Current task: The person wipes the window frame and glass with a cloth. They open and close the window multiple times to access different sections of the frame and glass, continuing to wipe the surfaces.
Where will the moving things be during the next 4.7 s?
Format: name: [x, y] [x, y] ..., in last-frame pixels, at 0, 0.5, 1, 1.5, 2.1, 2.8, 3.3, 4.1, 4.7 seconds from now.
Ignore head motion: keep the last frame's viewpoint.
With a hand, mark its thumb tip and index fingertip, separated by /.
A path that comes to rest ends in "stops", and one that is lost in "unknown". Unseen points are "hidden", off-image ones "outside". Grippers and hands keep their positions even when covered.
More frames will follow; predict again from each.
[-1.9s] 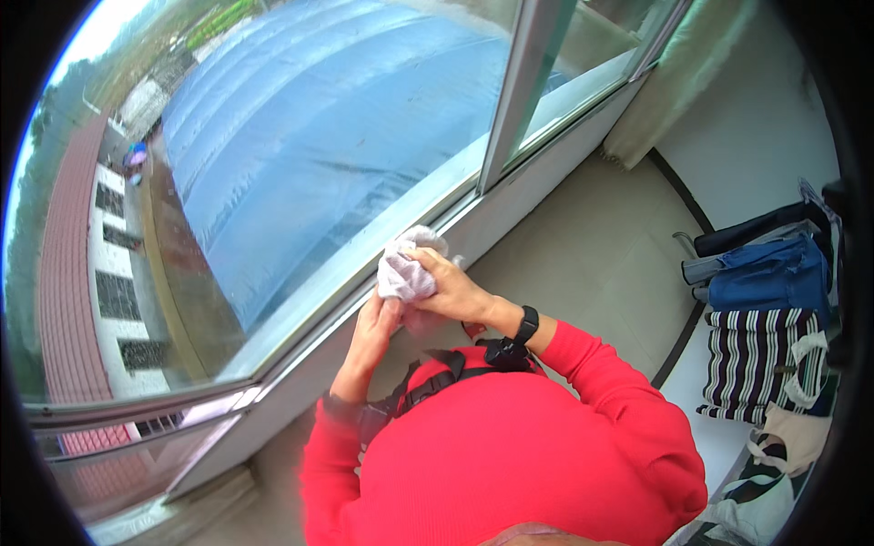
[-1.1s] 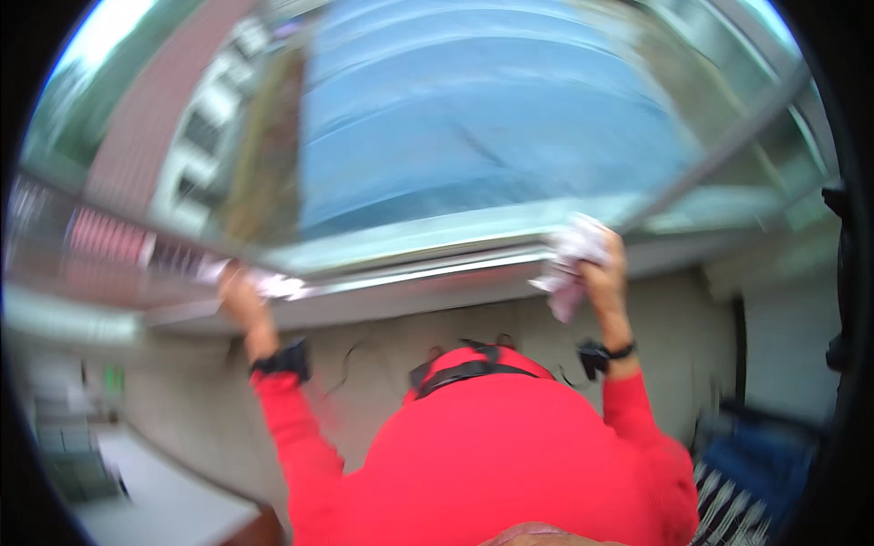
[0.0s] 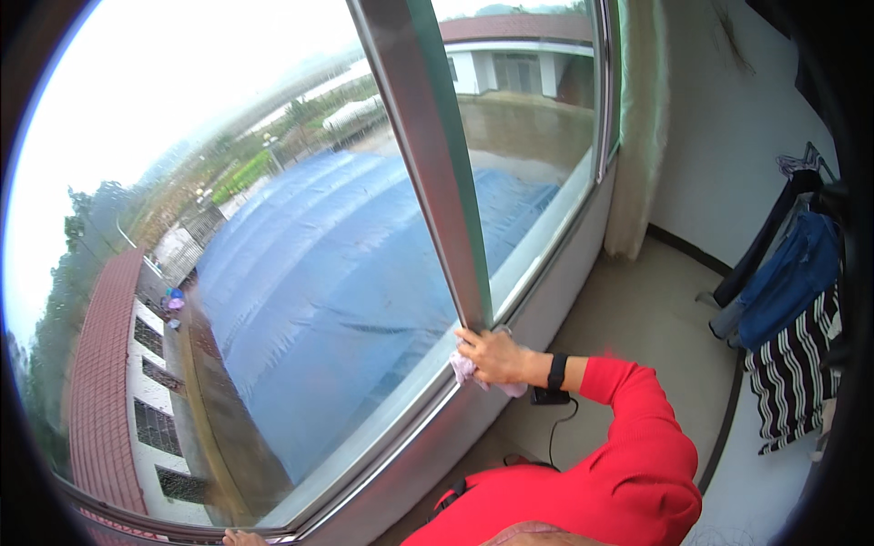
pale pink cloth: [471, 369] [473, 366] [464, 377] [434, 393] [440, 391] [213, 381] hidden [283, 380] [379, 405]
metal-framed sliding window pane: [259, 280] [208, 265] [203, 310] [211, 315] [185, 341] [148, 400] stops
left hand: [257, 542]/[251, 540] [261, 535]/[250, 533] [354, 485]/[337, 477] [402, 329]/[411, 267] [370, 356]/[375, 292] [202, 383]/[178, 376] unknown
right hand: [477, 370]/[464, 349] [476, 367]/[459, 346] [464, 377]/[458, 355] [436, 388]/[429, 367] [446, 380]/[432, 357] [295, 254]/[282, 186] [272, 221]/[245, 245] [303, 176]/[237, 233] [245, 257]/[212, 242]

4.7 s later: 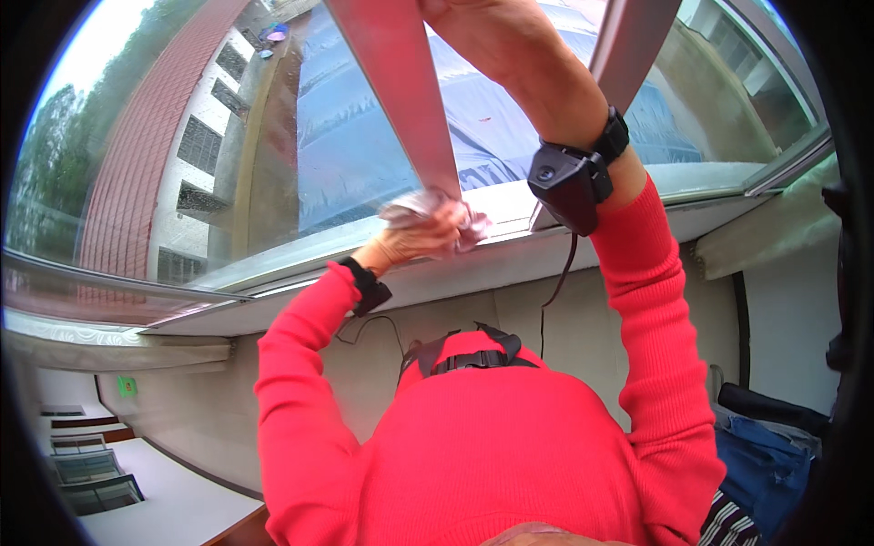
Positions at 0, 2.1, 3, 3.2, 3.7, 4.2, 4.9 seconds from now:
pale pink cloth: [434, 221] [376, 202] hidden hidden [63, 122] [56, 236] hidden
left hand: [444, 224]/[458, 215] [369, 188]/[369, 179] [259, 235]/[248, 199] [280, 233]/[276, 222] [324, 269]/[317, 256] [335, 273]/[324, 256] [337, 274]/[322, 257]

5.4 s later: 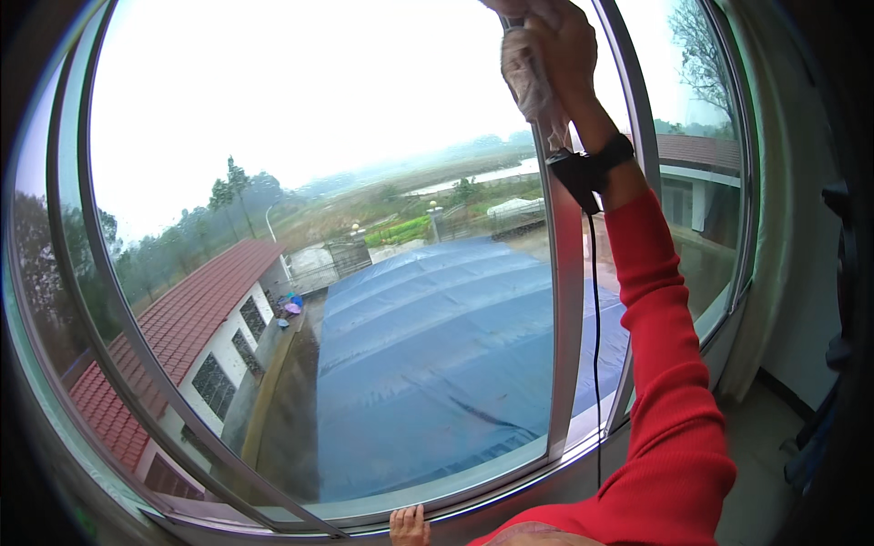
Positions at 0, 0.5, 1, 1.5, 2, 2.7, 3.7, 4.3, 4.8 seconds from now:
pale pink cloth: [527, 66] [480, 110] [530, 428] [530, 326] [536, 368] [540, 409] [606, 372] [490, 348] outside
left hand: [426, 523]/[415, 506] [415, 530]/[407, 511] [409, 529]/[403, 509] [410, 528]/[405, 508] [420, 531]/[409, 513] [411, 529]/[402, 508] [414, 527]/[405, 506] [418, 527]/[410, 508] [428, 522]/[416, 505]
right hand: [513, 13]/outside [513, 120]/[499, 104] [558, 413]/[547, 416] [550, 319]/[538, 309] [499, 30]/[497, 19] [565, 416]/[559, 416] [587, 377]/[579, 361] [499, 340]/[480, 332] outside

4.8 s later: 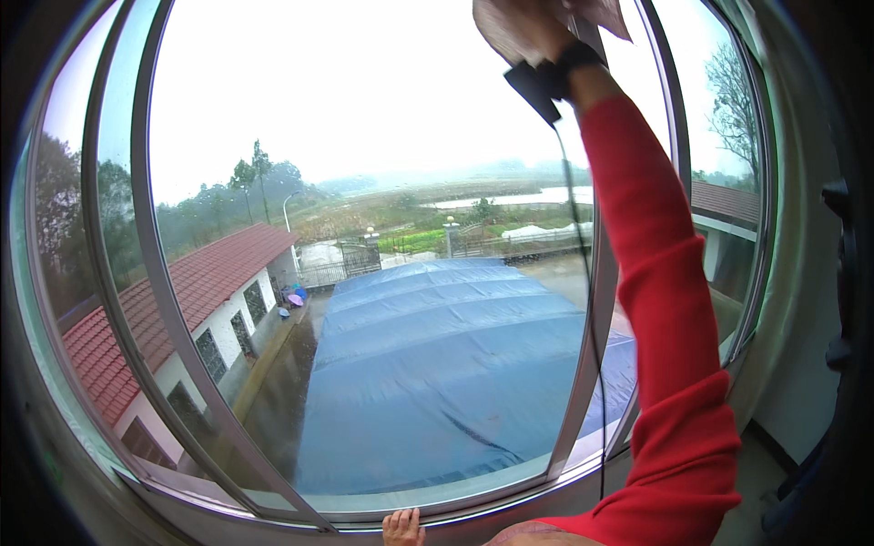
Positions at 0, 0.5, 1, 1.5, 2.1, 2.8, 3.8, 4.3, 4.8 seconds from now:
pale pink cloth: [526, 20] [288, 255] [586, 92] [570, 397] [593, 475] [643, 443] [642, 202] [600, 444] [659, 251]
left hand: [422, 529]/[413, 510] [419, 528]/[412, 509] [412, 527]/[405, 508] [405, 533]/[399, 510] [419, 530]/[414, 511] [636, 459]/[644, 429] [653, 184]/[652, 179] [613, 439]/[609, 436] [669, 216]/[660, 211]
right hand: outside [410, 274]/[361, 280] [579, 55]/[584, 40] [570, 387]/[568, 366] [587, 472]/[582, 455] [672, 441]/[657, 424] [650, 393]/[643, 378] [657, 400]/[642, 381] [651, 405]/[639, 386]

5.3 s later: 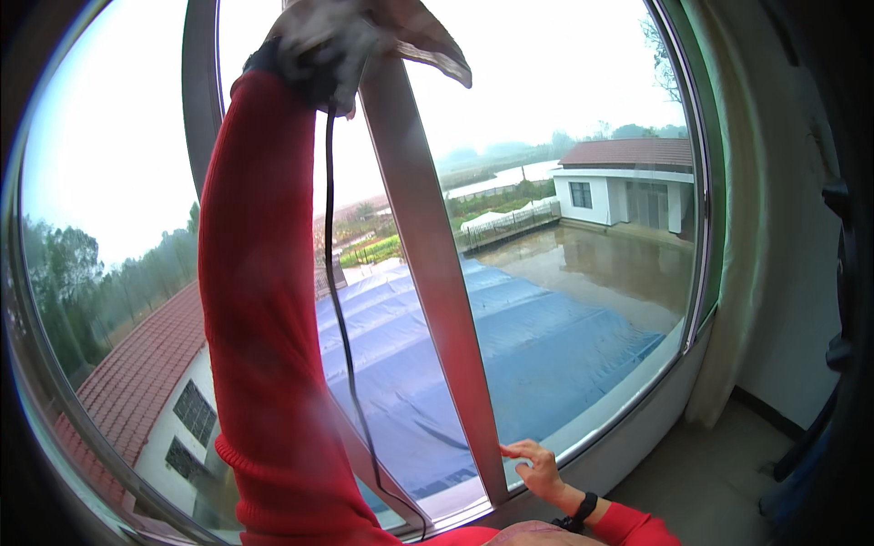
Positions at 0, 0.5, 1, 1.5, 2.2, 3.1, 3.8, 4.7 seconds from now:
pale pink cloth: [382, 34] [411, 55] [483, 431] [493, 512] [499, 528] [601, 434] [525, 488] [631, 430]
metal-framed sliding window pane with latch: [567, 225] [567, 225] [567, 225] [567, 225] [567, 225] [567, 225] [580, 337] [594, 316]
left hand: [362, 0]/outside [369, 22]/[370, 15] [485, 413]/[480, 401] [502, 506]/[491, 506] [499, 519]/[505, 517] [467, 478]/[465, 475] [488, 461]/[480, 460] [455, 454]/[412, 458]
right hand: [522, 463]/[503, 447] [521, 468]/[503, 449] [536, 452]/[518, 434] [552, 479]/[540, 459] [506, 530]/[501, 508] [600, 436]/[603, 429] [521, 500]/[516, 490] [637, 425]/[633, 415]

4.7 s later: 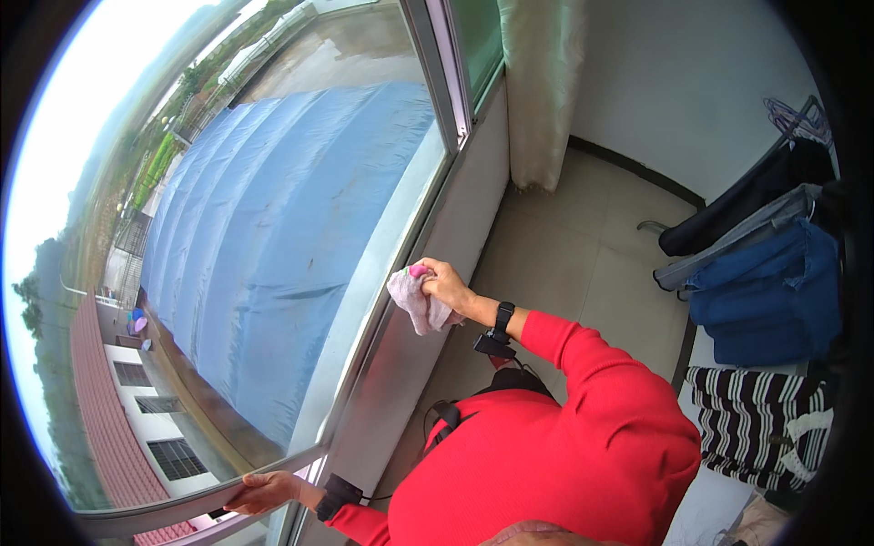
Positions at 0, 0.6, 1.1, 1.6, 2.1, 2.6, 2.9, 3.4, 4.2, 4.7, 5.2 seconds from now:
pale pink cloth: [418, 296] [444, 253] [458, 223] [419, 269] [396, 326] [378, 387] [375, 407] [341, 442] [357, 391] [337, 415] outside
metal-framed sliding window pane with latch: [232, 246] [222, 277] [200, 290] [196, 416] [209, 426] [204, 515] [218, 542] outside outside outside outside
left hand: [242, 477]/[224, 507] [235, 523]/[225, 545] outside outside [308, 471]/[287, 492] [317, 379]/[253, 429] [288, 382]/[236, 444] [251, 444]/[225, 490] [247, 507]/outside [249, 512]/outside [253, 531]/outside
right hand: [423, 286]/[411, 275] [450, 242]/[439, 227] [462, 211]/[447, 191] [417, 240]/[391, 222] [387, 310]/[347, 293] [350, 379]/[304, 357] [332, 420]/[299, 401] [327, 442]/[284, 433] [346, 373]/[316, 378] [325, 400]/[301, 407] [155, 534]/[127, 521]

